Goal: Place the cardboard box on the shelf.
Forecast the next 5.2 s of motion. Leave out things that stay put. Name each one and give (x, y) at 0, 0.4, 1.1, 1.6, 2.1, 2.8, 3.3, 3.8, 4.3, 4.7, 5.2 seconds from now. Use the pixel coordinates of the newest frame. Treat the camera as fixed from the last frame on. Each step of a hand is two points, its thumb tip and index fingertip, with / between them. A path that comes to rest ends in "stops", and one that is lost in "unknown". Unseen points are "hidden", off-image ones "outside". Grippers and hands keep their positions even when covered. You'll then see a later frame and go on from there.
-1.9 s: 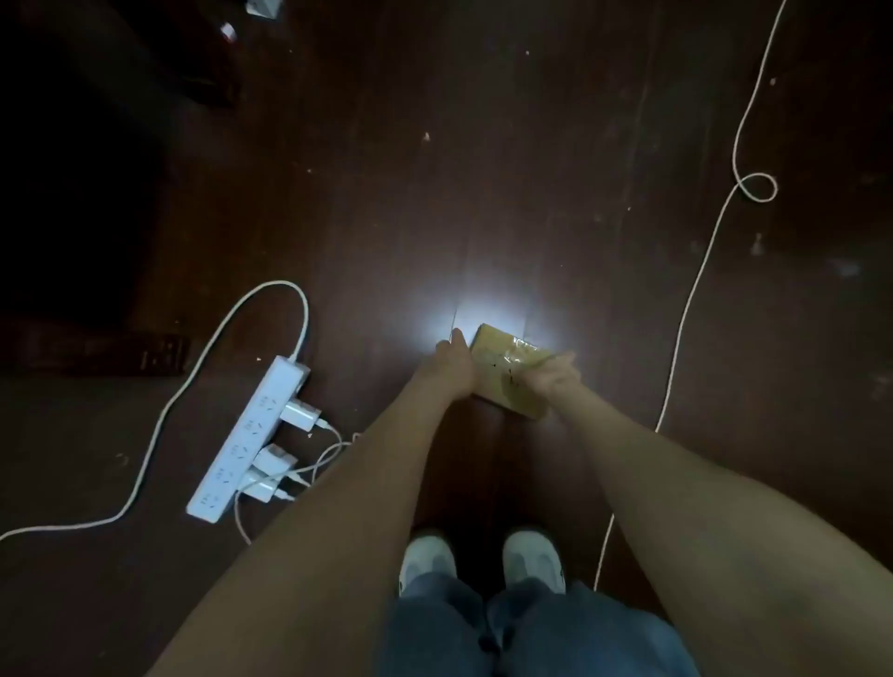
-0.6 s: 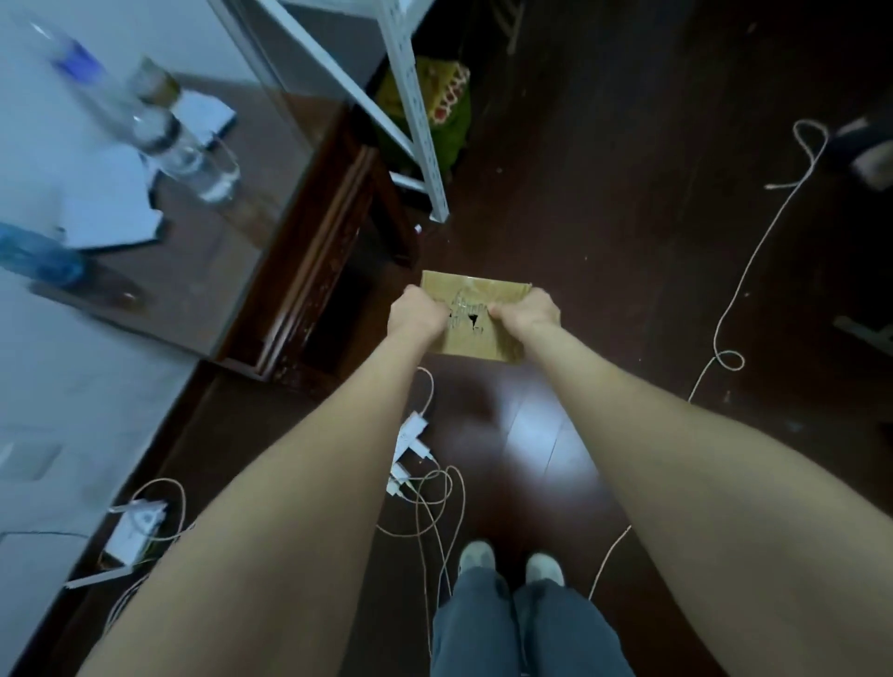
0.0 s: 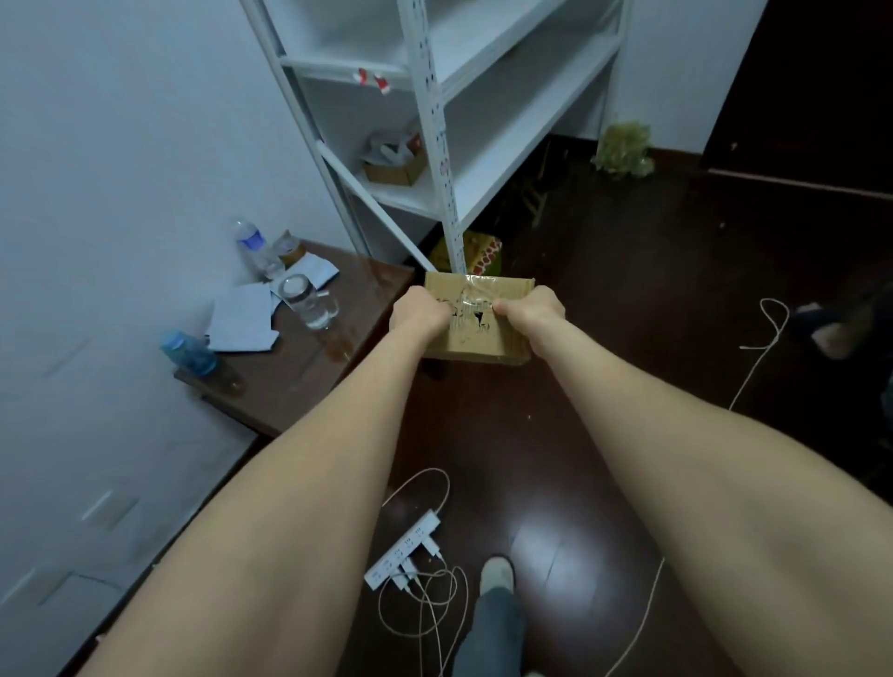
small taped cardboard box: (477, 317) (477, 241) (510, 91) (560, 23) (563, 3) outside outside outside outside outside outside
left hand: (442, 302)/(431, 304) (443, 223)/(434, 231) (486, 74)/(481, 83) (531, 10)/(534, 18) outside outside outside outside outside outside outside
right hand: (492, 298)/(519, 297) (491, 221)/(515, 222) (527, 69)/(543, 76) (577, 4)/(582, 10) outside outside outside outside outside outside outside

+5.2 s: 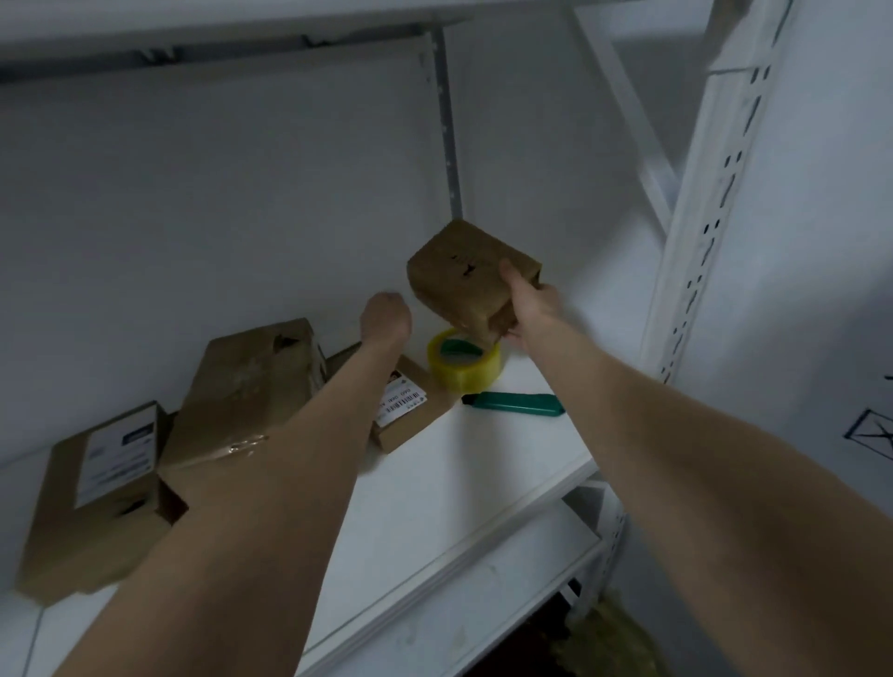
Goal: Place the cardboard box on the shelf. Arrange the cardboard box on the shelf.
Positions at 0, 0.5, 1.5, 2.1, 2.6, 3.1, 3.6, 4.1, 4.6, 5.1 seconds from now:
small taped cardboard box: (472, 278) (423, 312) (372, 357) stops
flat cardboard box with shipping label: (398, 396) (358, 380) (301, 404) stops
tall cardboard box with small white sticker: (246, 402) (246, 402) (246, 402) (175, 438) (90, 458) (150, 387) (200, 369) (220, 424) (216, 436) (218, 433)
large flat plain cardboard box: (224, 512) (224, 512) (224, 512) (224, 512) (224, 512) (224, 512) (224, 512) (117, 482) (83, 502) (43, 518)
cardboard box with large shipping label: (98, 496) (98, 496) (98, 496) (98, 496) (98, 496) (98, 496) (98, 496) (98, 496) (98, 496) outside
left hand: (390, 302)/(398, 318) (388, 401)/(404, 377) (282, 346)/(289, 341) (133, 402)/(119, 402) (58, 429)/(46, 443) (108, 362)/(86, 358) (120, 376)/(150, 388) (124, 539)/(155, 478) (65, 524)/(64, 499) outside
right hand: (493, 252)/(508, 284) (436, 305)/(444, 324) (386, 356)/(395, 359) (169, 392)/(211, 409) (83, 441)/(103, 452) (221, 368)/(215, 417) (214, 360)/(224, 376) (212, 401)/(235, 413) (237, 428)/(255, 409) outside/(41, 451)

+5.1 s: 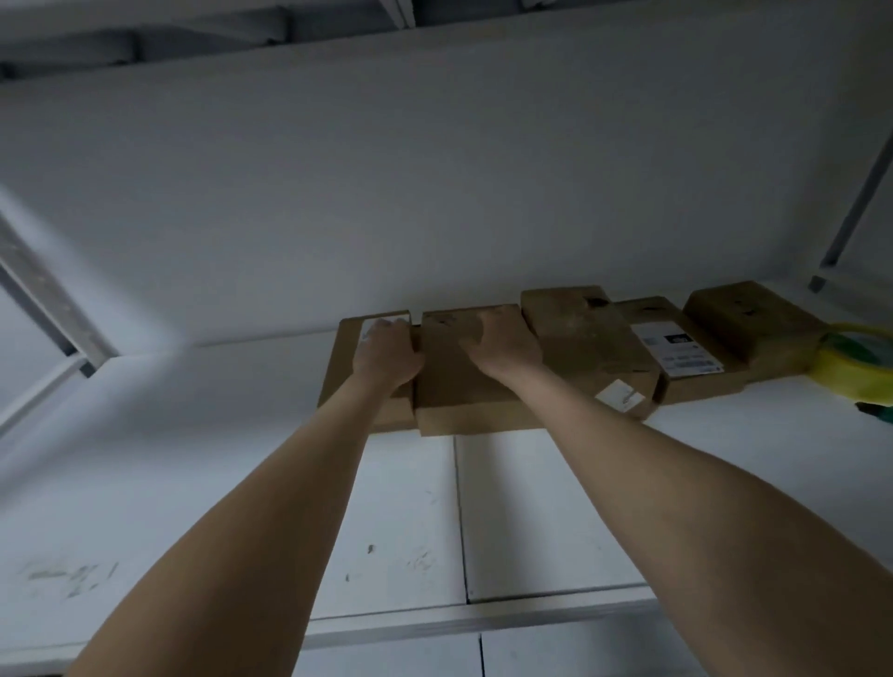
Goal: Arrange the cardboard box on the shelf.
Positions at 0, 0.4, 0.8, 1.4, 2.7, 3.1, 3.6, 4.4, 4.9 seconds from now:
cardboard box with large shipping label: (367, 367) (382, 362) (358, 306) (319, 377) (295, 380) (295, 380) (295, 380) (295, 380) hidden
slim cardboard box labeled on one side: hidden (358, 400) (358, 400) (358, 400) (353, 326) (375, 385) stops
left hand: (413, 355)/(401, 332) (347, 348)/(335, 362) (286, 296)/(303, 319) (240, 378)/(251, 380) (318, 332)/(323, 322) (333, 392)/(339, 383) (475, 331)/(486, 328) (753, 374)/(736, 379) (781, 335)/(733, 330)
right hand: (459, 336)/(477, 318) (363, 355)/(372, 358) (325, 323)/(333, 314) (394, 359)/(386, 372) (364, 313)/(373, 332) (371, 381)/(384, 368) (542, 334)/(543, 332) (762, 364)/(793, 354) (773, 325)/(820, 323)

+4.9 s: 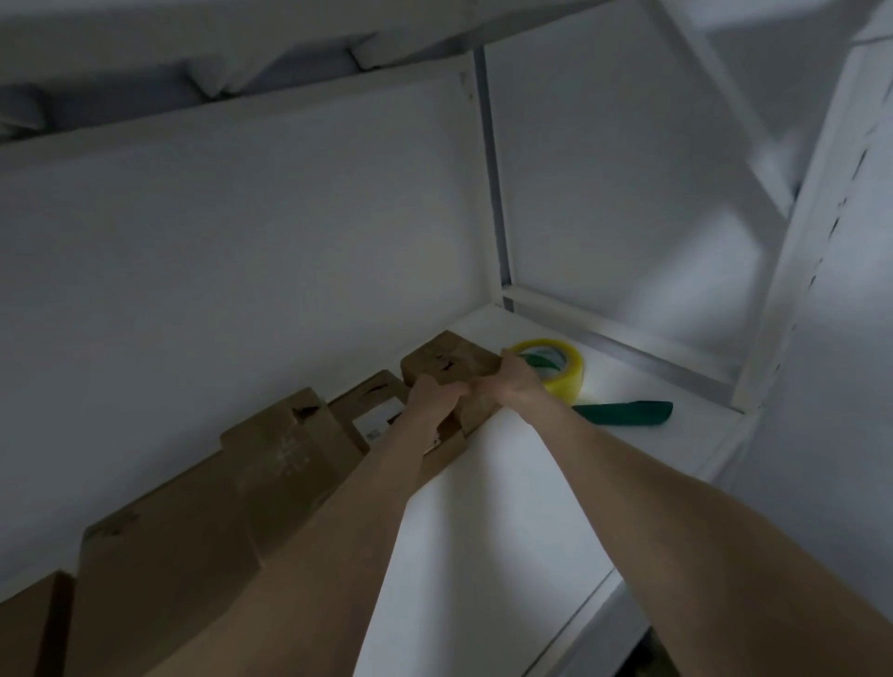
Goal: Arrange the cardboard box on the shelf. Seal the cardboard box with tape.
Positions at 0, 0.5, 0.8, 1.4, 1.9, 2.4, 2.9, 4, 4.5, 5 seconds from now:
small taped cardboard box: (452, 371) (483, 354) (513, 407) (551, 484) (546, 460) (541, 460) stops
left hand: (470, 385)/(442, 389) (459, 345)/(447, 331) (478, 398)/(473, 377) (501, 435)/(492, 436) (498, 450)/(489, 452) (498, 443)/(506, 435) (501, 440)/(502, 445) (533, 439)/(536, 443) (534, 441)/(535, 444) (519, 416)/(523, 419)
right hand: (463, 377)/(501, 354) (508, 319)/(525, 340) (543, 361)/(551, 362) (525, 419)/(523, 421) (537, 425)/(559, 411) (535, 418)/(555, 401) (532, 420)/(559, 396) (533, 418)/(558, 395) (533, 417)/(558, 395) (539, 412)/(560, 392)

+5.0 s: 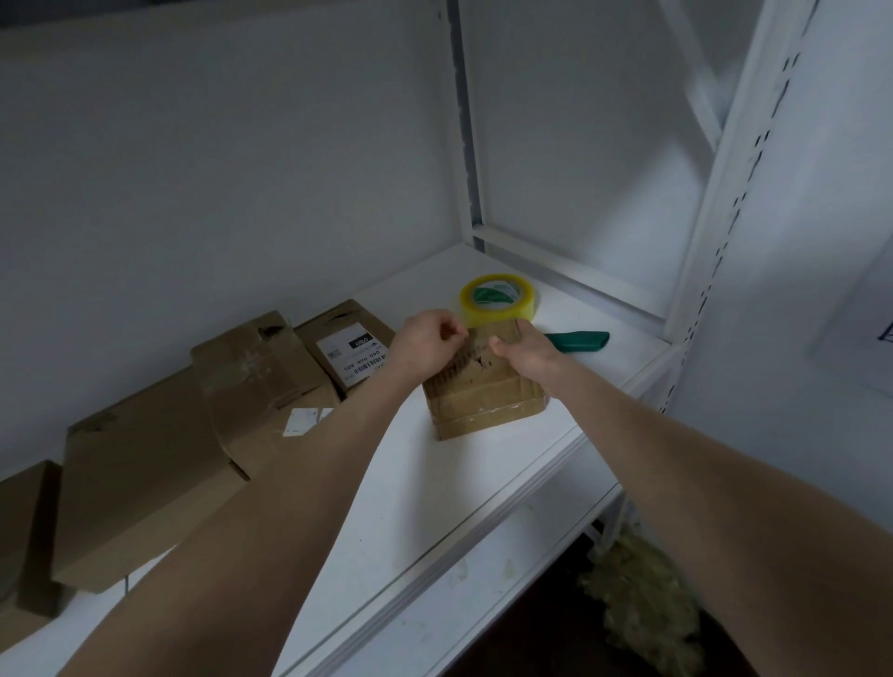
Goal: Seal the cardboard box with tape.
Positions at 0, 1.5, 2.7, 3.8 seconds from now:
small taped cardboard box: (484, 378) (487, 378) (477, 380) (488, 319)
yellow tape roll: (497, 299) (497, 299) (497, 299) (527, 234)
left hand: (461, 336)/(465, 338) (463, 374)/(467, 356) (454, 352)/(420, 343) (487, 347)/(459, 274)
right hand: (485, 336)/(509, 322) (489, 334)/(510, 322) (495, 335)/(508, 351) (532, 251)/(536, 237)

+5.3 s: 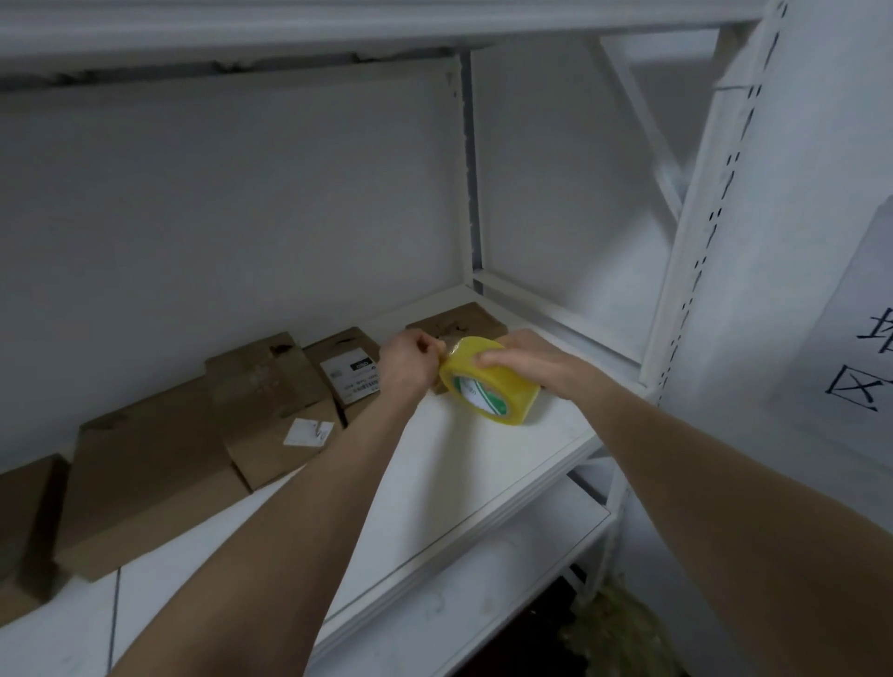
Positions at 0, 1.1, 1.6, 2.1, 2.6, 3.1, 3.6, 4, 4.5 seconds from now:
yellow tape roll: (490, 380) (495, 390) (483, 391) (500, 407) stops
green utility knife: (562, 377) (562, 377) (562, 377) (562, 377) (535, 376) (535, 371) (494, 409) (482, 418) (469, 431)
left hand: (434, 347)/(441, 352) (371, 352)/(379, 359) (347, 368)/(352, 375) (378, 387)/(381, 394) (380, 389)/(379, 397) (373, 408)/(372, 416) (377, 415)/(371, 430) (392, 423)/(380, 425) (384, 433)/(384, 443)
right hand: (468, 364)/(477, 367) (462, 362)/(490, 371) (452, 376)/(484, 382) (517, 351)/(522, 358) (543, 382)/(551, 376) (532, 382)/(521, 369) (497, 388)/(486, 406) (485, 402)/(472, 408) (465, 409)/(455, 418)

